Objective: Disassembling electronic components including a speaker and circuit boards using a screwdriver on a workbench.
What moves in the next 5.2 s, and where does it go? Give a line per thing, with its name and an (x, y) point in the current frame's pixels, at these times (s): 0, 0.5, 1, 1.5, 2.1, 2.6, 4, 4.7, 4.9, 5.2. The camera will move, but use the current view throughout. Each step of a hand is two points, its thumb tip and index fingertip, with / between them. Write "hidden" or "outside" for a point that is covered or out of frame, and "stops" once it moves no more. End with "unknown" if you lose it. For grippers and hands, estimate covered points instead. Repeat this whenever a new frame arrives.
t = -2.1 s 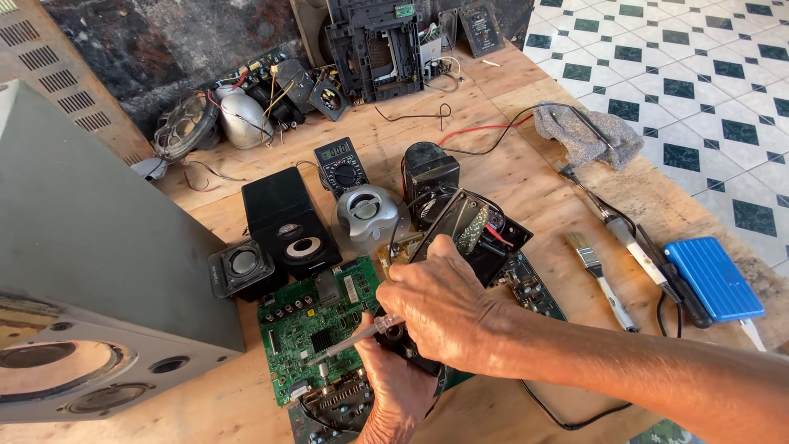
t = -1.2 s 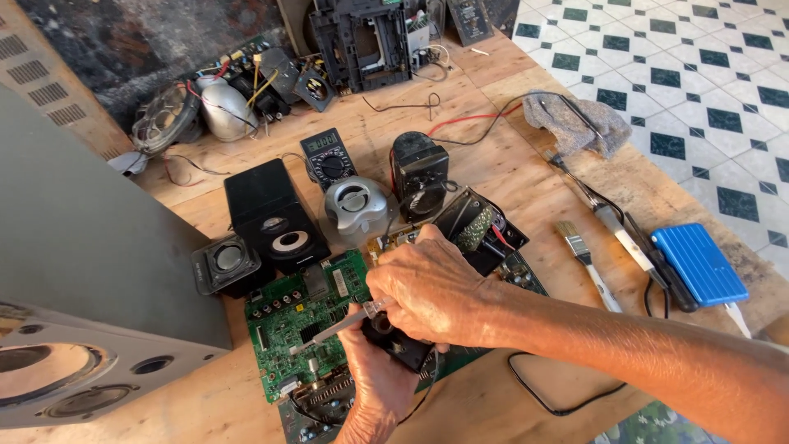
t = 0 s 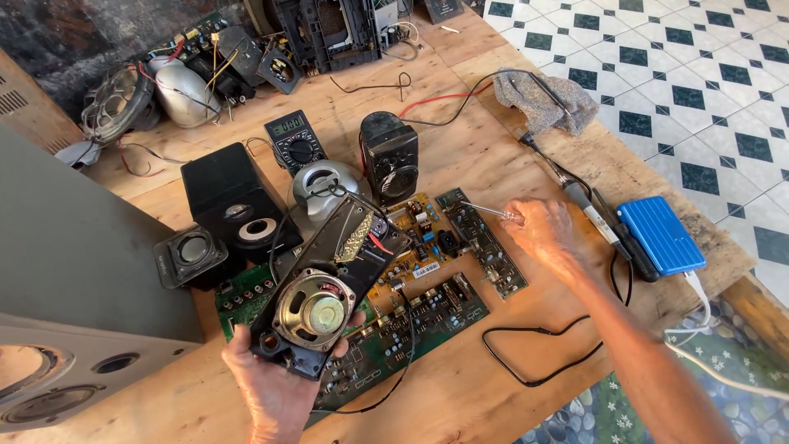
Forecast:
black speaker panel with driver and small circuit board: (330, 284) (334, 290) (339, 311) (340, 320) (341, 314) (339, 307) (345, 317) (353, 325) (354, 325) (362, 327)
clear-handled screwdriver: (505, 215) (519, 199) (450, 329) (491, 349) (504, 346) (432, 396) (434, 371) (435, 371) stops
left hand: (241, 318)/(312, 281) (248, 326)/(322, 288) (247, 341)/(330, 300) (251, 347)/(333, 299) (252, 346)/(334, 300) (253, 342)/(336, 298) (253, 348)/(344, 304) (256, 359)/(336, 315) (255, 358)/(337, 315) (266, 366)/(323, 330)
right hand: (503, 223)/(507, 221) (523, 215)/(507, 228) (471, 346)/(452, 310) (497, 365)/(509, 337) (519, 352)/(536, 328) (444, 405)/(448, 391) (447, 385)/(451, 369) (451, 379)/(445, 375) (452, 381)/(446, 377) (451, 381)/(452, 364)

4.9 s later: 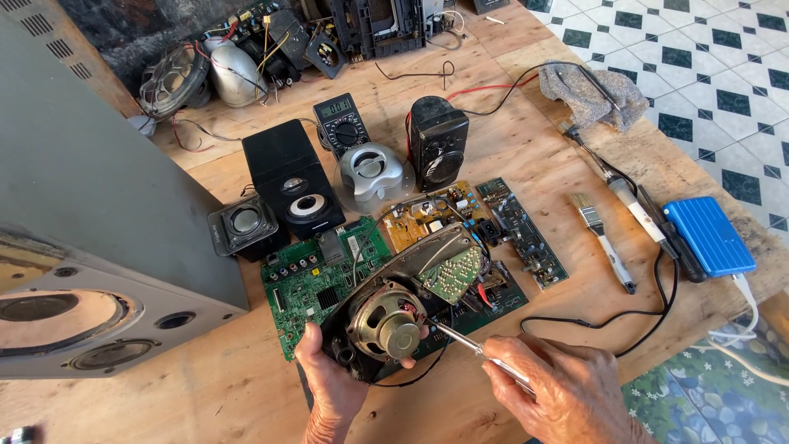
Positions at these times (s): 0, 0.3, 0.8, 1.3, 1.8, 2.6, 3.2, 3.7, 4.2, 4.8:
black speaker panel with driver and small circuit board: (402, 300) (406, 304) (402, 307) (384, 295) (384, 294) (372, 289) (365, 285) (367, 284) (361, 303) (358, 296)
clear-handled screwdriver: (481, 349) (484, 350) (468, 341) (450, 335) (452, 315) (444, 321) (424, 308) (444, 313) (437, 322) (414, 316)
left hand: (311, 322)/(384, 290) (316, 333)/(366, 305) (316, 341)/(372, 291) (300, 332)/(358, 296) (305, 352)/(350, 297) (288, 344)/(335, 294) (280, 335)/(346, 285) (279, 330)/(351, 281) (275, 367)/(324, 302) (270, 354)/(330, 290)
right hand: (498, 359)/(493, 355) (495, 361)/(497, 344) (474, 346)/(488, 350) (451, 351)/(466, 330) (464, 322)/(467, 346) (451, 335)/(444, 321) (453, 325)/(430, 296) (452, 317)/(444, 320) (440, 328)/(475, 339) (446, 327)/(428, 304)

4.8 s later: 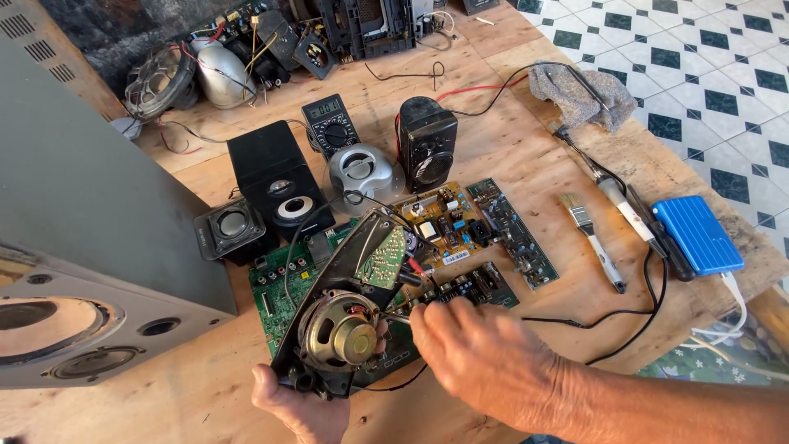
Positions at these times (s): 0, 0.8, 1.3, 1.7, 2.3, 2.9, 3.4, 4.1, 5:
black speaker panel with driver and small circuit board: (350, 301) (345, 300) (345, 301) (336, 298) (326, 298) (341, 304) (354, 310) (340, 311) (332, 303)
clear-handled screwdriver: (407, 321) (401, 319) (413, 325) (394, 319) (411, 328) (419, 326) (426, 325) (410, 326) (419, 322)
left hand: (260, 361)/(322, 295) (256, 359)/(337, 303) (259, 366)/(298, 311) (248, 356)/(324, 300) (250, 344)/(321, 302) (253, 354)/(326, 300) (280, 369)/(296, 337) (253, 383)/(300, 309) (242, 366)/(316, 303)
right hand: (439, 331)/(421, 308) (427, 328)/(414, 305) (421, 332)/(435, 354) (416, 324)/(406, 305) (424, 341)/(412, 325) (433, 339)/(435, 333) (438, 337)/(441, 336) (415, 333)/(419, 345) (429, 342)/(419, 312)

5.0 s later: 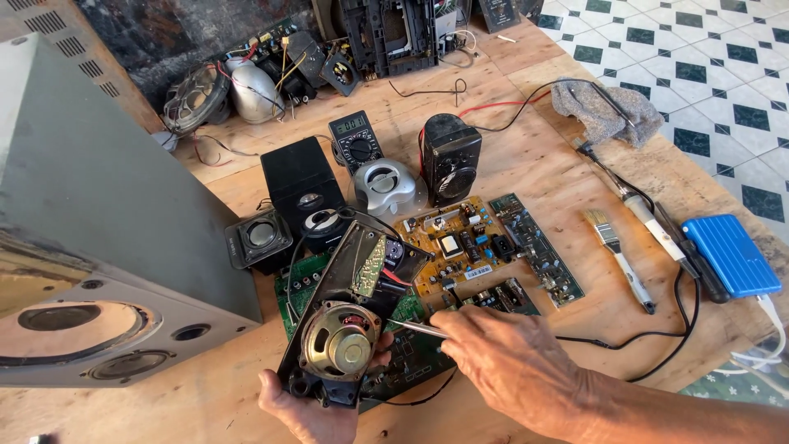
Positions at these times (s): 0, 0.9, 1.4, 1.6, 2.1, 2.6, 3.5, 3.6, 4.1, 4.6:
clear-handled screwdriver: (439, 332) (437, 342) (437, 341) (432, 341) (414, 335) (417, 334) (435, 340) stops
left hand: (266, 368)/(336, 309) (269, 369)/(353, 315) (276, 375)/(329, 318) (289, 385)/(310, 341) (320, 366)/(294, 359) (269, 369)/(344, 313) (268, 371)/(343, 314) (269, 370)/(343, 314) (271, 370)/(349, 317) (273, 369)/(352, 316)
right hand: (448, 352)/(439, 321) (450, 337)/(455, 355) (449, 345)/(458, 359) (443, 344)/(453, 361) (435, 345)/(428, 340) (445, 338)/(434, 342) (447, 331)/(462, 364) (447, 331)/(464, 364) (449, 335)/(454, 357) (451, 338)/(456, 353)

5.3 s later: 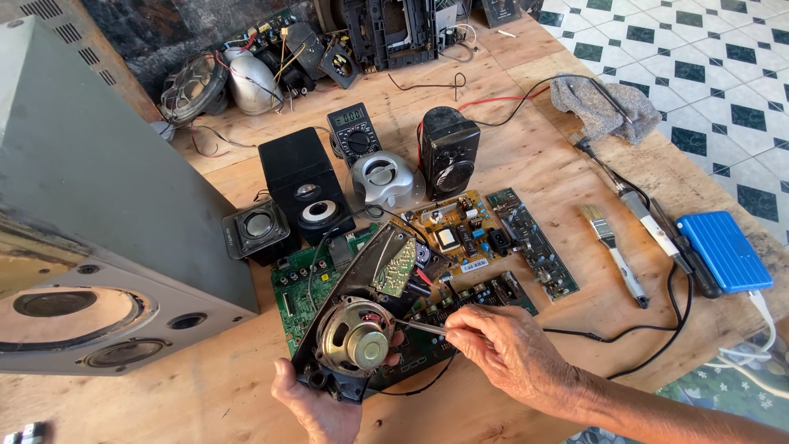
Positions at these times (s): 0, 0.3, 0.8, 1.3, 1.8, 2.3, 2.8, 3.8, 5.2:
black speaker panel with driver and small circuit board: (365, 308) (365, 306) (371, 306) (368, 302) (364, 308) (364, 309) (381, 310) (416, 328) (446, 377)
clear-handled screwdriver: (441, 331) (440, 332) (438, 327) (419, 330) (434, 335) (446, 348) (584, 232) (619, 217) (366, 337)
left hand: (282, 356)/(337, 306) (281, 357)/(329, 310) (287, 363)/(325, 313) (286, 353)/(335, 306) (282, 366)/(330, 311) (287, 364)/(352, 308) (298, 348)/(367, 304) (325, 345)/(394, 315) (351, 337)/(432, 333)
right hand: (454, 327)/(459, 342) (455, 328)/(458, 341) (441, 331)/(459, 338) (446, 337)/(438, 338) (439, 335)/(458, 349) (466, 353)/(459, 349) (580, 233)/(579, 230) (557, 234)/(553, 227) (384, 347)/(397, 348)

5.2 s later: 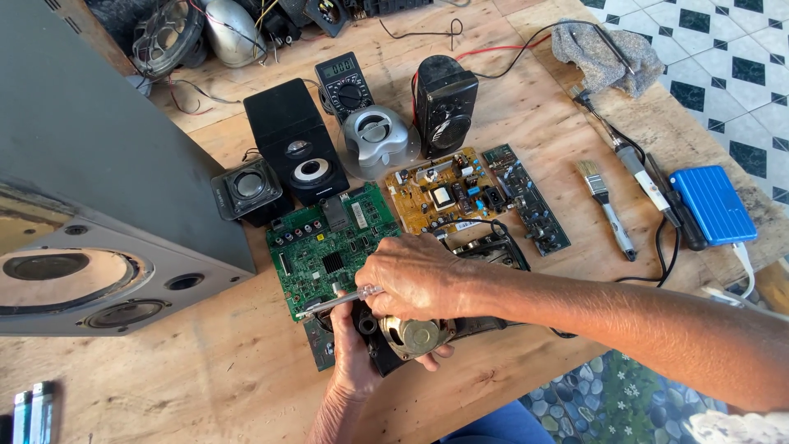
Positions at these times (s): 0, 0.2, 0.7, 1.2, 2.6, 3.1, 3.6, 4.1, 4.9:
black speaker panel with driver and small circuit board: (438, 328) (442, 325) (447, 328) (445, 328) (444, 323) (408, 303) (337, 240) (371, 253) (342, 246)
clear-handled screwdriver: (360, 294) (361, 288) (363, 300) (367, 300) (373, 295) (368, 260) (434, 292) (419, 290) (589, 143)
left hand: (345, 293)/(424, 289) (348, 295)/(414, 279) (348, 296)/(426, 289) (344, 296)/(431, 288) (348, 289)/(429, 287) (327, 292)/(398, 273) (280, 301)/(318, 253) (338, 311)/(347, 250) (274, 292)/(320, 244)
right hand: (378, 302)/(391, 302) (385, 306)/(387, 311) (391, 314)/(394, 306) (381, 308)/(397, 306) (393, 289)/(397, 297) (370, 276)/(399, 290) (405, 313)/(386, 301) (398, 315)/(378, 296) (552, 153)/(553, 139)

